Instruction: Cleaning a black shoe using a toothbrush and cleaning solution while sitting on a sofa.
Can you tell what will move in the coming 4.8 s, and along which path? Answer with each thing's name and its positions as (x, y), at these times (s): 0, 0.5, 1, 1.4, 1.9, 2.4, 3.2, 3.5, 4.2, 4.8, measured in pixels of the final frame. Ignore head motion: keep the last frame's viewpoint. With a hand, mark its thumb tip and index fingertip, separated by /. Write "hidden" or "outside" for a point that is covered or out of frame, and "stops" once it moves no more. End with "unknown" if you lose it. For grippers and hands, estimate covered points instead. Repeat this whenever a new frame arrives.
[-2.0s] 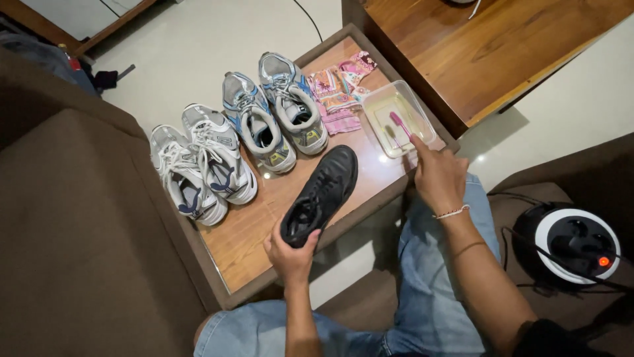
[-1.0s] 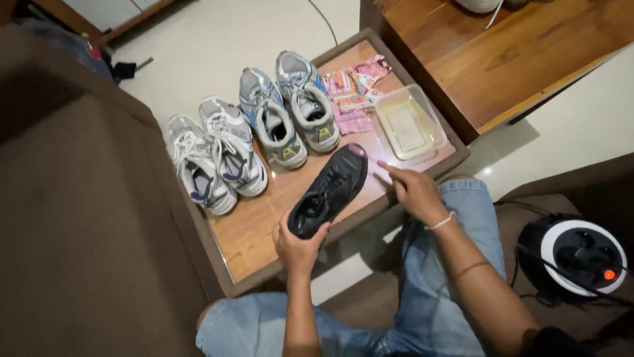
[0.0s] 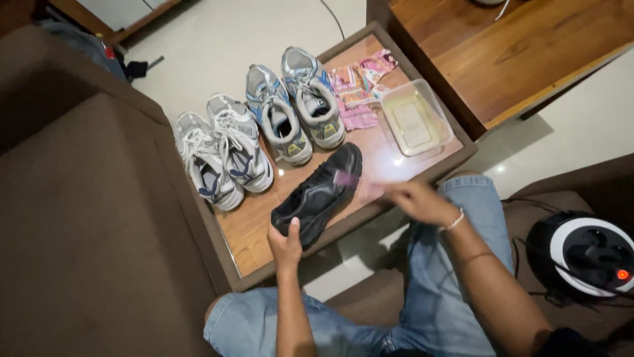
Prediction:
pink toothbrush: (367, 184) (365, 173) (348, 184) (324, 215) (357, 181) (368, 177) (366, 190) (418, 129) (392, 150) (377, 176)
left hand: (294, 216)/(285, 209) (288, 214)/(277, 204) (276, 218)/(276, 206) (270, 221)/(277, 206) (269, 222)/(278, 205) (269, 220)/(277, 205) (310, 222)/(284, 205) (307, 242)/(279, 226) outside (326, 258)/(299, 240)
right hand: (391, 195)/(377, 189) (387, 193)/(375, 181) (368, 202)/(354, 191) (352, 228)/(338, 220) (385, 203)/(367, 189) (390, 199)/(374, 185) (389, 202)/(377, 194) (431, 155)/(422, 134) (413, 176)/(396, 153) (400, 203)/(383, 189)

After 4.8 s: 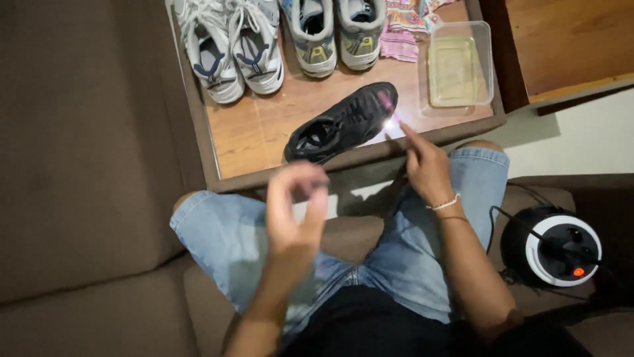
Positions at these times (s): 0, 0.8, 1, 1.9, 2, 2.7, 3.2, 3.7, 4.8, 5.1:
black shoe: (342, 124) (326, 113) (324, 109) (327, 109) (326, 109) (326, 111) (327, 112) (330, 110) (331, 120) (348, 123)
pink toothbrush: (396, 117) (383, 114) (352, 138) (337, 145) (364, 115) (372, 121) (354, 123) (371, 107) (428, 111) (477, 87)
left hand: (331, 179)/(306, 152) (289, 120)/(271, 110) (283, 122)/(265, 112) (279, 124)/(272, 105) (277, 123)/(270, 104) (278, 125)/(271, 108) (277, 124)/(273, 105) (270, 125)/(273, 104) (308, 142)/(271, 115) (323, 155)/(290, 126)
right hand: (408, 153)/(398, 133) (401, 143)/(391, 120) (383, 155)/(373, 144) (365, 161)/(356, 151) (375, 149)/(367, 131) (389, 148)/(383, 137) (366, 156)/(356, 142) (378, 146)/(371, 132) (433, 131)/(430, 119) (478, 120)/(475, 91)

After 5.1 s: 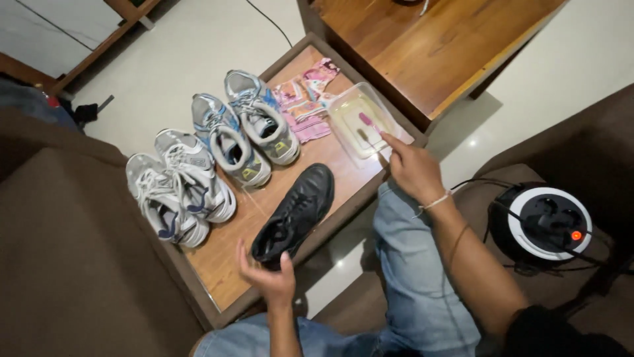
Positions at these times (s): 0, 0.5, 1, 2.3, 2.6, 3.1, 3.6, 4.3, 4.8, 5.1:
black shoe: (294, 214) (290, 216) (290, 216) (290, 212) (282, 213) stops
pink toothbrush: (379, 132) (390, 112) (336, 181) (316, 189) (322, 181) (323, 197) (297, 236) (293, 225) (325, 189) (327, 182)
left hand: (285, 255)/(245, 247) (457, 205)/(452, 199) (436, 184)/(434, 181) (284, 241)/(257, 235) (264, 236)/(243, 233) (250, 242)/(237, 238) (241, 245)/(237, 236) (237, 253)/(238, 235) stops
right hand: (396, 156)/(381, 135) (411, 136)/(391, 114) (370, 194)/(344, 182) (345, 207)/(324, 191) (349, 210)/(329, 194) (350, 217)/(330, 203) (328, 240)/(310, 231) (318, 242)/(295, 233) (351, 217)/(331, 204) (351, 212)/(334, 198)

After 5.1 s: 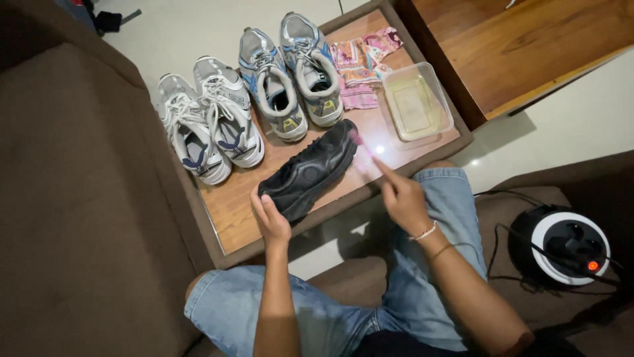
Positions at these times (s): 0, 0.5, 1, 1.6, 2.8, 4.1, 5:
black shoe: (309, 172) (318, 177) (327, 177) (323, 175) (314, 179) stops
pink toothbrush: (369, 154) (424, 119) (400, 149) (371, 155) (341, 182) (430, 111) (351, 162)
left hand: (260, 197)/(266, 184) (301, 200)/(275, 184) (320, 211)/(291, 182) (317, 206)/(288, 179) (295, 212)/(293, 200) (306, 214)/(293, 206) (297, 215)/(292, 209)
right hand: (384, 189)/(372, 171) (431, 148)/(424, 125) (406, 167)/(394, 151) (385, 175)/(372, 157) (361, 201)/(343, 189) (440, 141)/(430, 118) (370, 196)/(359, 187)

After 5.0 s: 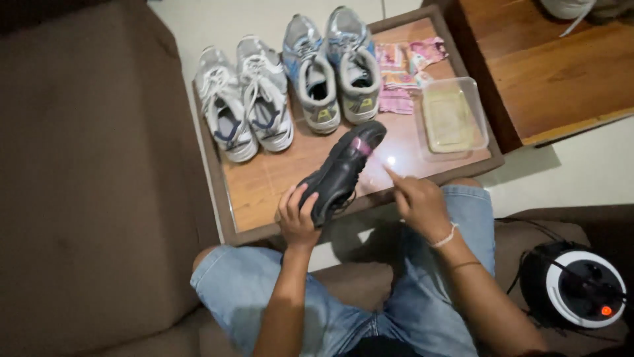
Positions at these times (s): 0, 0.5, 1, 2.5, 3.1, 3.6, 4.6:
black shoe: (340, 173) (339, 174) (341, 175) (349, 170) (332, 164) (326, 160) (331, 162)
pink toothbrush: (378, 162) (384, 165) (355, 196) (379, 158) (376, 165) (389, 158) (359, 168)
left hand: (320, 203)/(316, 195) (318, 205)/(318, 196) (320, 204)/(318, 196) (332, 201)/(314, 182) (305, 178)/(285, 176) (280, 172)/(274, 165) (285, 183)/(282, 166)
right hand: (392, 198)/(383, 188) (400, 192)/(387, 175) (387, 205)/(376, 198) (398, 183)/(389, 165) (399, 187)/(390, 173) (407, 187)/(401, 162) (374, 201)/(362, 183)

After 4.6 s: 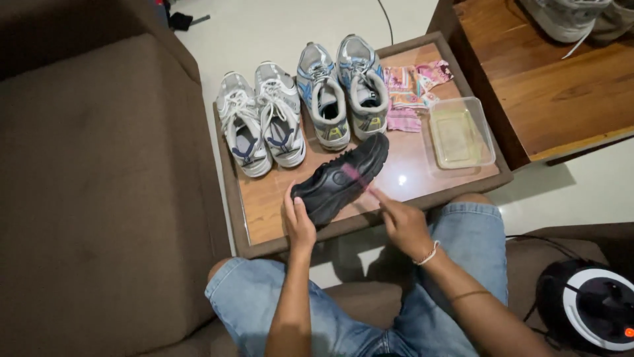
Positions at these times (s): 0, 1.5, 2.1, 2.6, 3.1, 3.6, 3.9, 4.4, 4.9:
pink toothbrush: (367, 185) (395, 163) (394, 167) (385, 183) (391, 181) (399, 174) (393, 178) (402, 169) (408, 160)
left hand: (295, 199)/(293, 183) (290, 197)/(293, 181) (291, 198)/(294, 182) (303, 197)/(294, 182) (325, 204)/(306, 188) (330, 207)/(308, 186) (331, 205)/(312, 187) (331, 207)/(310, 187) (317, 198)/(308, 191)
right hand: (382, 217)/(370, 200) (405, 199)/(399, 188) (403, 199)/(397, 189) (408, 199)/(400, 188) (409, 206)/(397, 185) (409, 201)/(401, 189) (410, 202)/(399, 183) (411, 199)/(406, 187) (419, 194)/(411, 175)

